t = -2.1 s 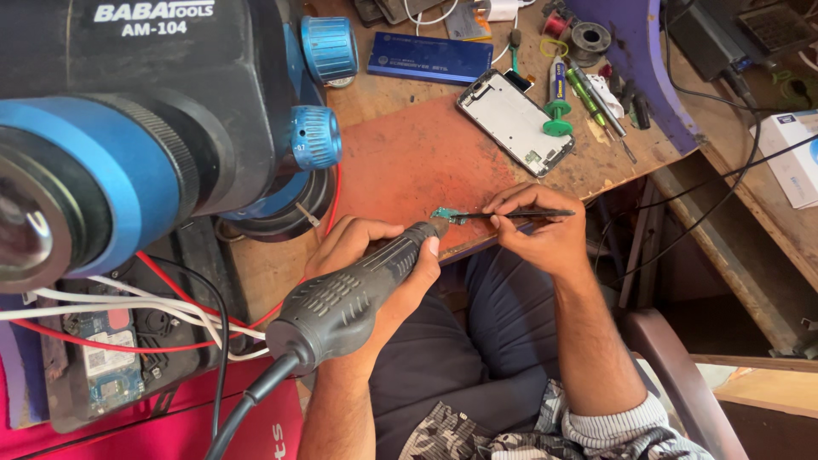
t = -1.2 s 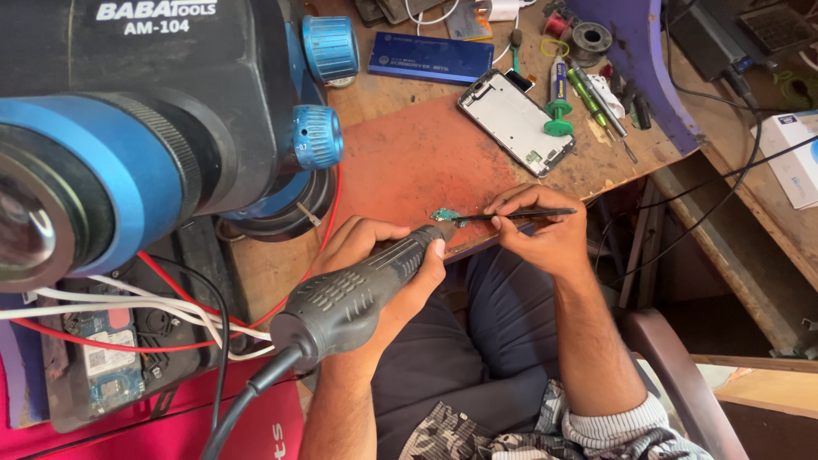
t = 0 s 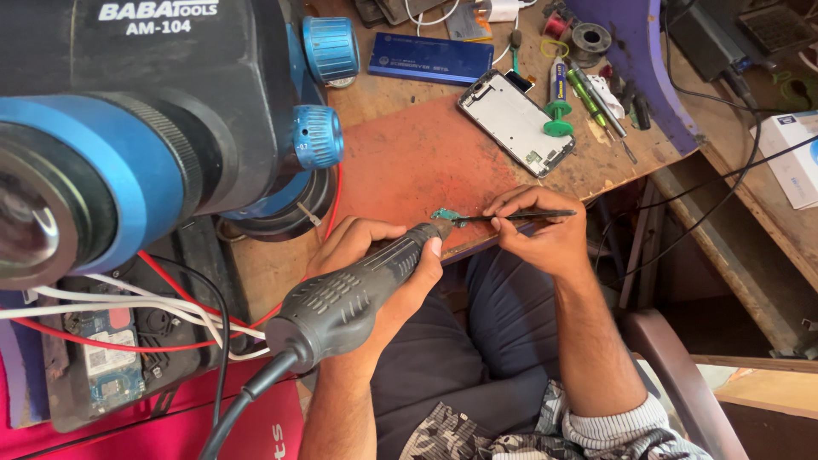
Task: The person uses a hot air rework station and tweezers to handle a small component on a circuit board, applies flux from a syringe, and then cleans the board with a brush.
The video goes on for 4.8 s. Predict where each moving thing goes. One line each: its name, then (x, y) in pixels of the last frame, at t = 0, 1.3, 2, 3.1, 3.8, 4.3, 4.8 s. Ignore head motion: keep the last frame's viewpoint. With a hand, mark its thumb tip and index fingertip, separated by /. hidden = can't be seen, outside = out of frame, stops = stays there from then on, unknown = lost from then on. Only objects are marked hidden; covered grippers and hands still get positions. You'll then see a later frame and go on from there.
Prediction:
black hot air gun handpiece: (351, 290) (351, 290) (350, 291) (350, 291) (352, 289) (333, 292) (331, 292)

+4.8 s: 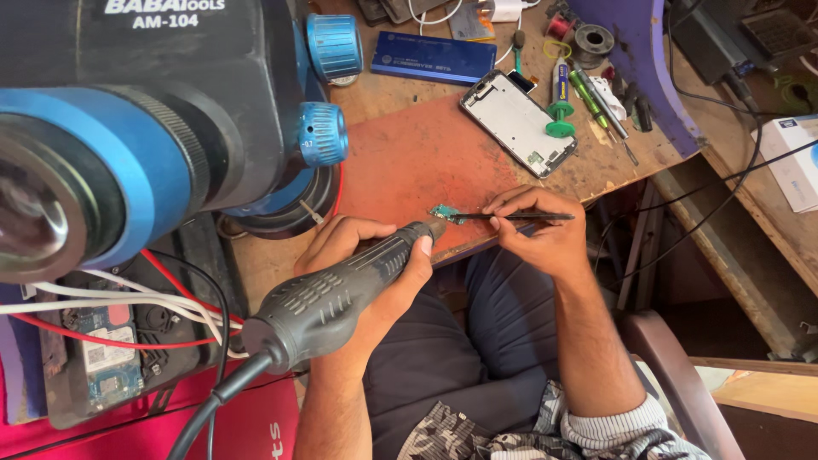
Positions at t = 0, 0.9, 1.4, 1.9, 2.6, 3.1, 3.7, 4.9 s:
black hot air gun handpiece: (335, 289) (358, 287) (352, 342) (322, 362) (325, 356) (319, 359) stops
black tweezers: (519, 216) (516, 218) (516, 214) (512, 221) (532, 185) (497, 189) (486, 193) (525, 202)
small teal circuit board: (446, 212) (446, 212) (446, 212) (446, 212) (457, 178) stops
left hand: (426, 238)/(389, 237) (435, 239)/(400, 232) (408, 285)/(349, 273) (368, 321)/(302, 315) (373, 317)/(305, 312) (369, 319)/(300, 311) (365, 322)/(296, 314) (368, 323)/(296, 318)
right hand: (495, 219)/(502, 213) (497, 219)/(506, 215) (499, 220)/(506, 209) (500, 228)/(504, 218) (514, 182)/(518, 179) (488, 196)/(484, 185) (478, 203)/(472, 195) (510, 200)/(514, 189)

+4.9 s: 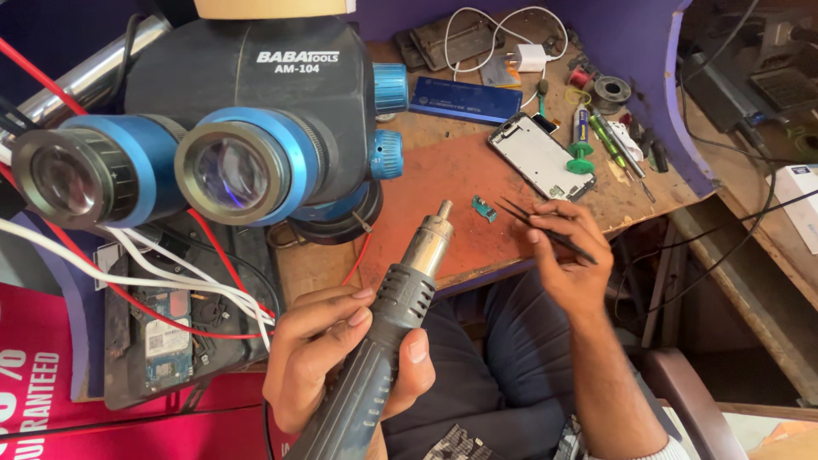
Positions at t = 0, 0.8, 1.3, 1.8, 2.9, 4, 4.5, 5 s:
black hot air gun handpiece: (374, 355) (376, 355) (376, 352) (377, 353) (376, 354) (385, 353) (408, 348) (469, 333)
black tweezers: (547, 231) (524, 248) (538, 235) (544, 227) (555, 218) (606, 170) (679, 196) (679, 196)
left hand: (416, 323)/(358, 313) (419, 323)/(363, 312) (418, 323)/(361, 310) (419, 321)/(362, 308) (417, 319)/(361, 312) (424, 315)/(373, 307) (455, 294)/(404, 289) (517, 309)/(457, 292)
right hand: (533, 229)/(537, 219) (509, 251)/(516, 238) (527, 232)/(534, 225) (532, 224)/(539, 213) (551, 222)/(557, 208) (607, 184)/(612, 167) (551, 337)/(610, 306) (453, 442)/(429, 436)

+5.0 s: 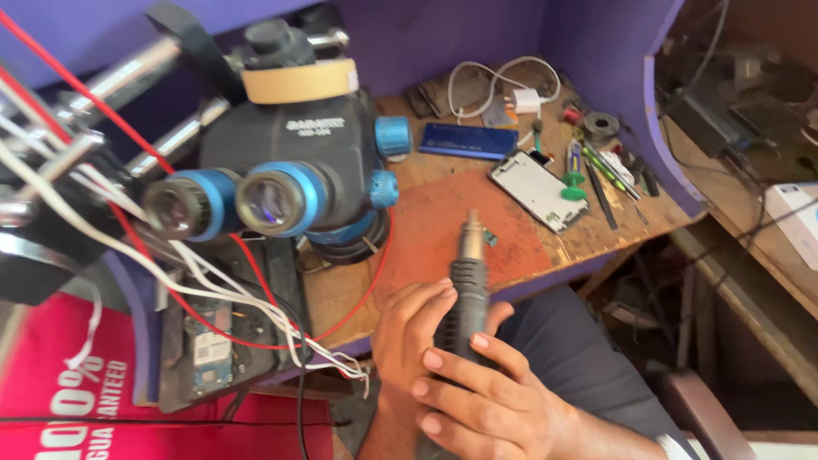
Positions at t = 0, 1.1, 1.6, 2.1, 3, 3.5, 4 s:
black hot air gun handpiece: (464, 330) (481, 321) (481, 321) (478, 318) (461, 345) (446, 336) (397, 339)
left hand: (504, 308)/(449, 292) outside outside outside (304, 314)/(302, 315) (461, 331)/(453, 303) (448, 311)/(416, 290)
right hand: (456, 429)/(433, 418) (457, 389)/(438, 350) (456, 380)/(436, 345) (464, 368)/(437, 341) (444, 375)/(426, 352) (436, 372)/(409, 342) (585, 218)/(566, 187)

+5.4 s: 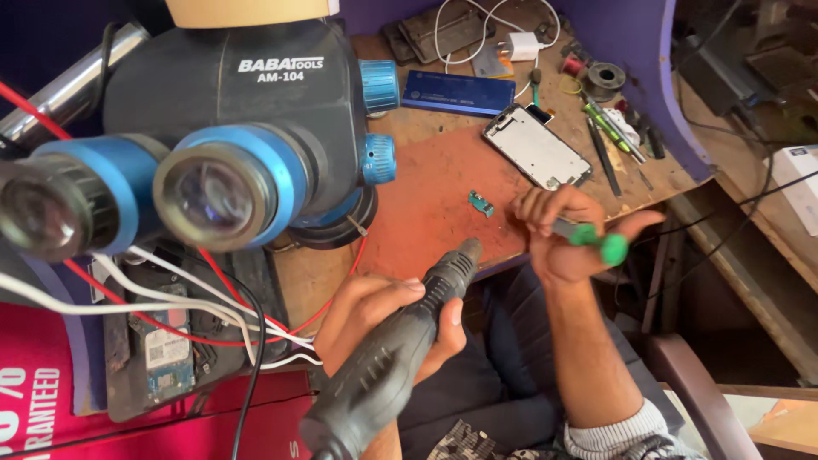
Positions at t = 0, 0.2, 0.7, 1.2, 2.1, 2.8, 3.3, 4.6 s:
black hot air gun handpiece: (396, 348) (403, 348) (412, 331) (428, 329) (431, 326) (432, 324) (431, 325) (400, 335)
small teal circuit board: (481, 203) (481, 203) (477, 228) (476, 233) stops
flux syringe with green plunger: (571, 233) (566, 194) (575, 217) (579, 235) (567, 243) (566, 252) (565, 259) (570, 127)
left hand: (453, 293)/(413, 281) (453, 295)/(419, 295) (458, 285)/(431, 292) (465, 289)/(442, 281) (466, 290)/(442, 283) (467, 286)/(436, 276) (464, 292)/(436, 280) (455, 288)/(420, 277)
right hand: (654, 216)/(543, 230) (660, 188)/(552, 207) (683, 221)/(562, 239) (676, 257)/(577, 264) (660, 262)/(562, 270) (655, 268)/(559, 274) (648, 274)/(556, 279) (657, 168)/(653, 163)

